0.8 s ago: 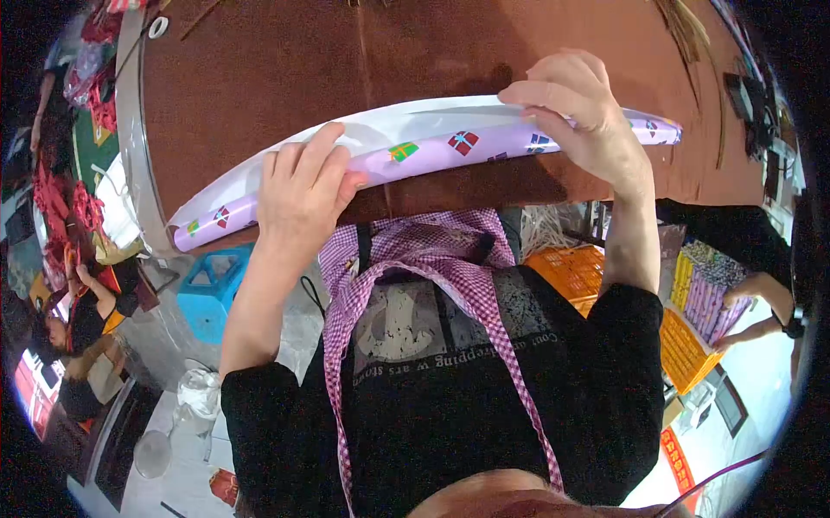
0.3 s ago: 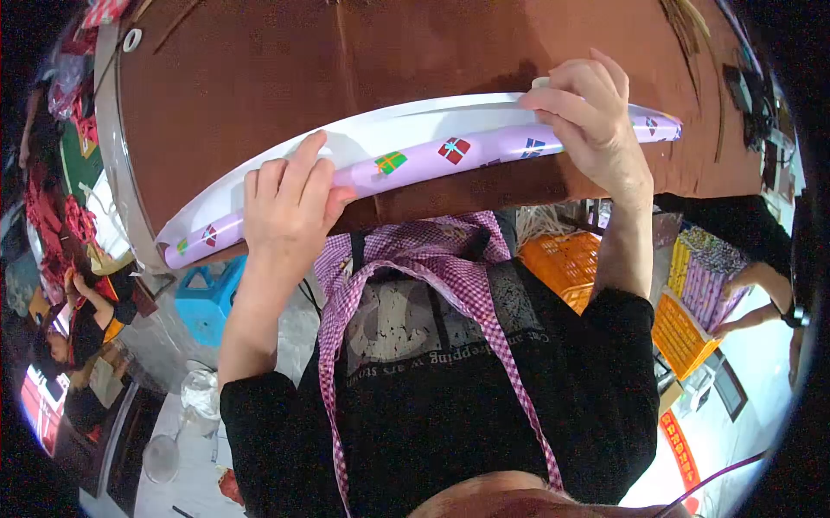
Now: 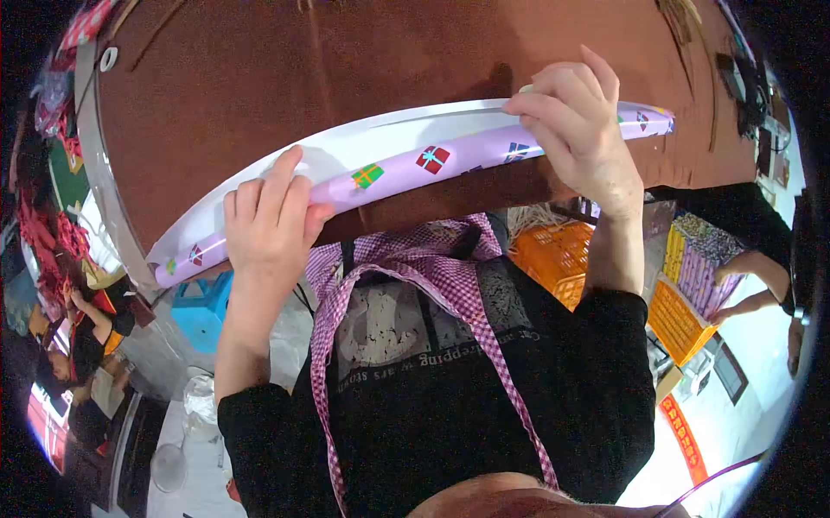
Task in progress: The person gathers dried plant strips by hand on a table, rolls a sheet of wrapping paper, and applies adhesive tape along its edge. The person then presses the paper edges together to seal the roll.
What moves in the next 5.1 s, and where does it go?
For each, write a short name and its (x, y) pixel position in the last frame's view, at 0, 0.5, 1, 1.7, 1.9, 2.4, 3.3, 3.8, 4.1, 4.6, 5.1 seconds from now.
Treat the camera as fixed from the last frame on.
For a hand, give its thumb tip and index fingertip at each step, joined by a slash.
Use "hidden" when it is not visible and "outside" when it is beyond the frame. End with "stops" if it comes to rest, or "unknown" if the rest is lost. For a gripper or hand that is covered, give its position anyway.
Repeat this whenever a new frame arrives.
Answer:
purple gift-print wrapping paper roll: (409, 158) (408, 157) (407, 156) (401, 159) (401, 158) (401, 159) (461, 153) (455, 160) (462, 165) stops
small white adhesive tape roll: (527, 91) (540, 110) (519, 86) hidden hidden hidden hidden hidden hidden hidden hidden
left hand: (330, 201)/(301, 182) (331, 201)/(302, 181) (332, 203)/(301, 182) (331, 205)/(301, 184) (331, 205)/(301, 183) (355, 205)/(335, 152) (400, 197)/(416, 116) (463, 199)/(453, 126) (461, 197)/(458, 127) (459, 197)/(464, 124) (455, 197)/(465, 122)
right hand: (538, 119)/(520, 107) (543, 146)/(526, 130) (526, 114)/(511, 98) (520, 102)/(505, 91) (516, 99)/(501, 90) (514, 98)/(503, 90) (508, 129)/(512, 121) (490, 129)/(491, 124) (509, 138)/(497, 125) (593, 151)/(587, 140) (594, 146)/(585, 139)

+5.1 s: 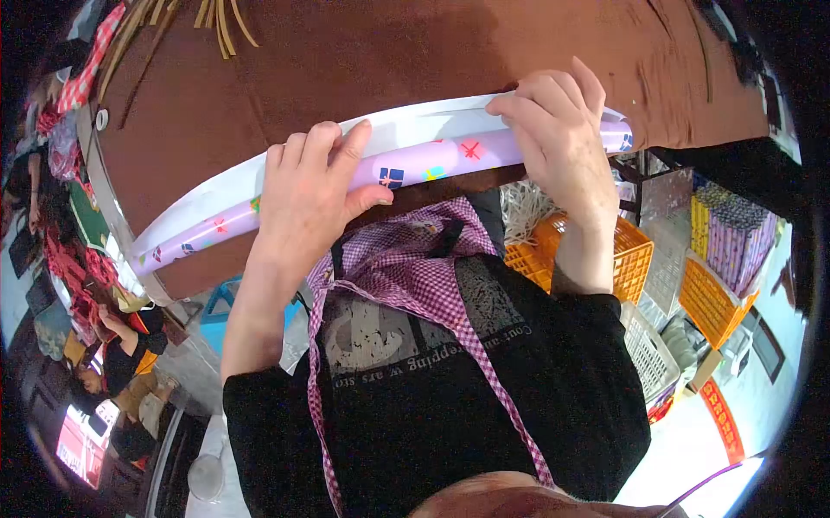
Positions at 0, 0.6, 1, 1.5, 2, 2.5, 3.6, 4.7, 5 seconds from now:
purple gift-print wrapping paper roll: (370, 166) (370, 162) (404, 150) (410, 155) (408, 153) (408, 153) (413, 151) (470, 149) (466, 152)
left hand: (379, 199)/(366, 127) (380, 199)/(365, 127) (438, 192)/(414, 115) (490, 180)/(468, 105) (489, 180)/(469, 104) (491, 180)/(470, 103) (517, 177)/(498, 104) (527, 178)/(533, 110) (524, 178)/(529, 111)
right hand: (518, 115)/(503, 109) (508, 106)/(495, 99) (508, 108)/(500, 100) (560, 117)/(546, 99) (584, 109)/(571, 101) (574, 108)/(565, 98) (574, 105)/(566, 99) (624, 131)/(618, 121) (620, 128)/(613, 119)

